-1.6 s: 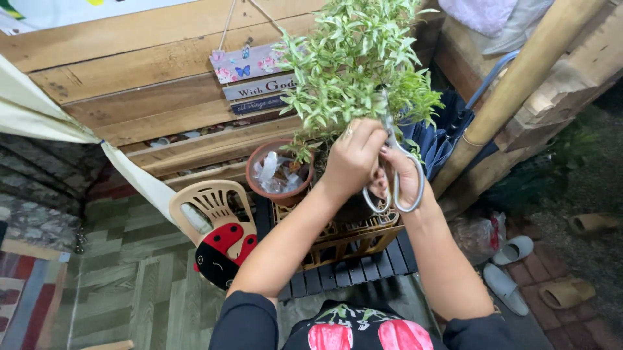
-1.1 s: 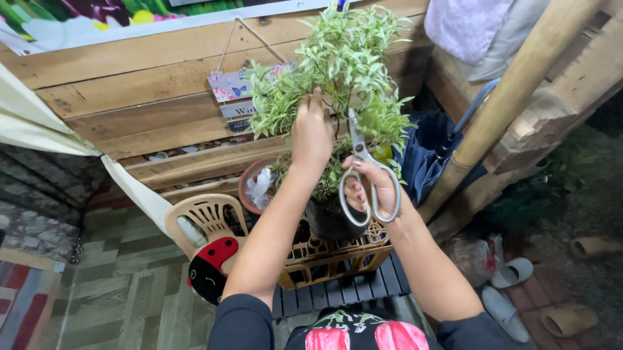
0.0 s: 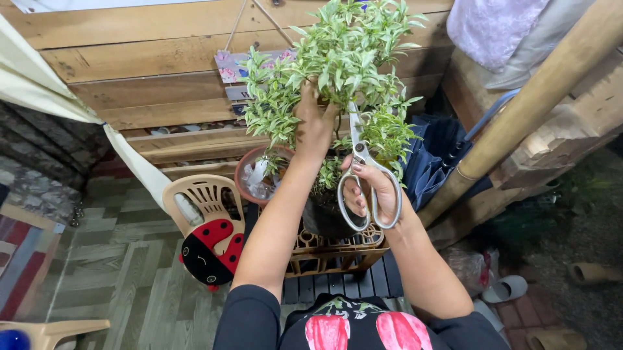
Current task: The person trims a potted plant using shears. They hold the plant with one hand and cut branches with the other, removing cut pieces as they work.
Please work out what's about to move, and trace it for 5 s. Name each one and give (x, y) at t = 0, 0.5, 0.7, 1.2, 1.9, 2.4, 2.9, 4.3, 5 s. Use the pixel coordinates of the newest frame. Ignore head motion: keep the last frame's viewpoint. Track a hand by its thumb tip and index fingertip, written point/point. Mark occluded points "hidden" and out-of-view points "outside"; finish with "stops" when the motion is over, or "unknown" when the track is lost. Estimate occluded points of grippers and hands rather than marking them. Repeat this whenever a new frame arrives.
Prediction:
large silver shears: (363, 165) (376, 159) (368, 166) (374, 151) (360, 166) (345, 178) (361, 161) (323, 173) (327, 163)
left hand: (336, 101)/(321, 82) (338, 107)/(332, 104) (340, 102)/(330, 97) (334, 95)/(330, 95) (313, 103)/(317, 91) (320, 99)/(320, 101) (310, 99)/(319, 97) (306, 95)/(323, 107) (308, 96)/(325, 103)
right hand: (359, 166)/(346, 167) (374, 157)/(360, 159) (364, 167)/(351, 170) (375, 151)/(360, 153) (357, 169)/(342, 167) (339, 187)/(327, 184) (361, 160)/(344, 161) (327, 196)/(317, 158) (320, 187)/(314, 151)

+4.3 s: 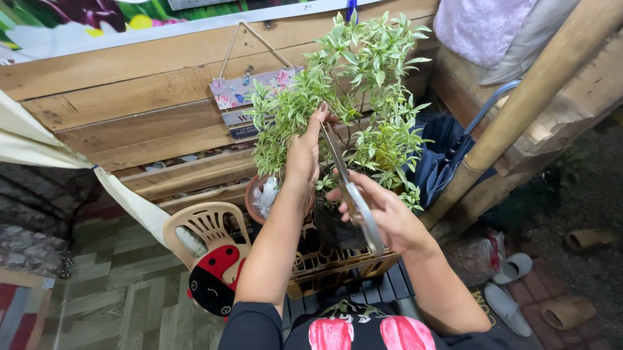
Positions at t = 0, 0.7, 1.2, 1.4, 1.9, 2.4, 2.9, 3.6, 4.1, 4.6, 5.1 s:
large silver shears: (349, 187) (351, 177) (399, 182) (407, 191) (392, 185) (372, 140) (382, 138) (378, 141) (381, 142) (375, 141) (377, 157)
left hand: (319, 111)/(334, 120) (320, 111)/(334, 116) (318, 113)/(331, 118) (316, 112)/(330, 116) (317, 112)/(331, 118) (321, 113)/(338, 113) (330, 136)/(333, 127) (325, 123)/(327, 114) (335, 120)/(335, 113) (330, 129)/(328, 114) (313, 119)/(322, 115)
right hand: (358, 210)/(339, 173) (348, 202)/(335, 166) (393, 169)/(363, 162) (384, 177)/(366, 160) (364, 182)/(346, 161) (356, 134)/(334, 128) (364, 133)/(348, 116) (360, 137)/(349, 140) (366, 133)/(352, 140) (358, 137)/(347, 141) (360, 158)/(355, 132)

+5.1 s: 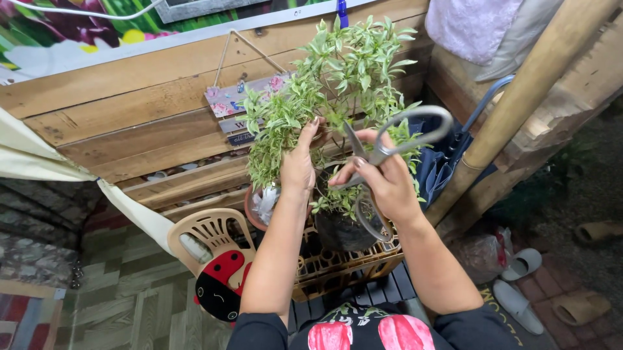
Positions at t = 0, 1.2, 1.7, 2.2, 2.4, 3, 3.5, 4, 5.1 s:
large silver shears: (376, 160) (374, 154) (366, 162) (363, 163) (362, 163) (361, 163) (361, 163) (370, 161) (367, 161)
left hand: (311, 124)/(320, 119) (320, 127)/(330, 124) (323, 130)/(334, 127) (322, 131)/(335, 126) (321, 131)/(334, 127) (321, 131)/(332, 127) (322, 132)/(333, 125) (329, 136)/(336, 127) (327, 137)/(332, 126)

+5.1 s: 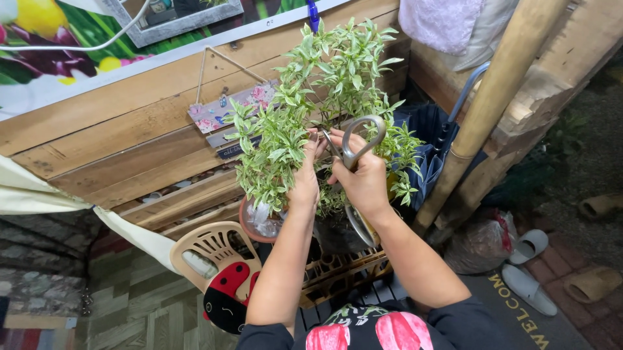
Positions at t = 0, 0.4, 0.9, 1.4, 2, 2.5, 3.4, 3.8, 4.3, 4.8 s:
large silver shears: (349, 164) (350, 164) (349, 163) (348, 164) (351, 160) (351, 159) (357, 149) (357, 149) (355, 153) (357, 157)
right hand: (335, 161)/(331, 137) (336, 163)/(330, 139) (336, 165)/(331, 139) (334, 164)/(328, 140) (335, 159)/(328, 136) (336, 155)/(327, 132) (338, 149)/(329, 126) (342, 146)/(334, 123) (341, 150)/(335, 129) (344, 155)/(336, 133)

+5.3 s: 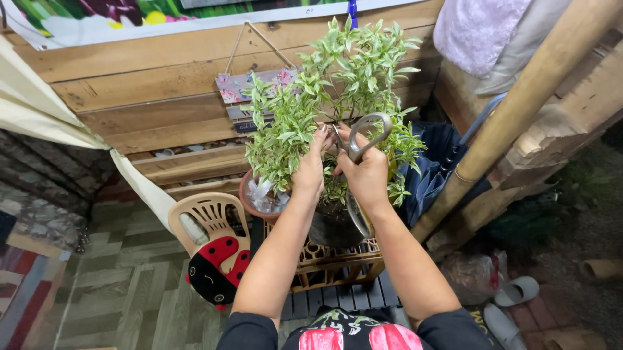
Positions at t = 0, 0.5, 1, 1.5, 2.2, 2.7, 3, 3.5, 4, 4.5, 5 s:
left hand: (318, 133)/(326, 126) (317, 134)/(327, 126) (320, 135)/(325, 125) (322, 135)/(330, 126) (323, 134)/(327, 124) (326, 135)/(328, 126) (325, 144)/(324, 136) (318, 127)/(325, 120) (322, 126)/(331, 125) stops

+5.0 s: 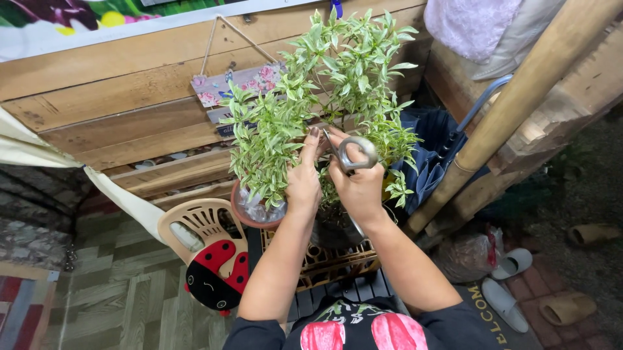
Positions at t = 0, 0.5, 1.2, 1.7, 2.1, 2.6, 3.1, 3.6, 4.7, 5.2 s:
large silver shears: (347, 169) (361, 157) (360, 158) (358, 159) (355, 162) (358, 153) (354, 157) (352, 156) (365, 173) (353, 172)
left hand: (313, 136)/(321, 132) (310, 166)/(303, 150) (316, 157)/(313, 141) (316, 158)/(317, 143) (307, 135)/(313, 124) (312, 155)/(315, 143) (306, 151)/(311, 150) (298, 152)/(304, 138) (312, 142)/(324, 136) (316, 148)/(326, 140)
right hand: (334, 157)/(334, 136) (348, 162)/(335, 139) (348, 166)/(331, 144) (346, 165)/(330, 142) (344, 167)/(331, 143) (350, 161)/(336, 128) (346, 166)/(328, 144) (343, 166)/(325, 145) (348, 165)/(344, 140) (340, 164)/(337, 138)

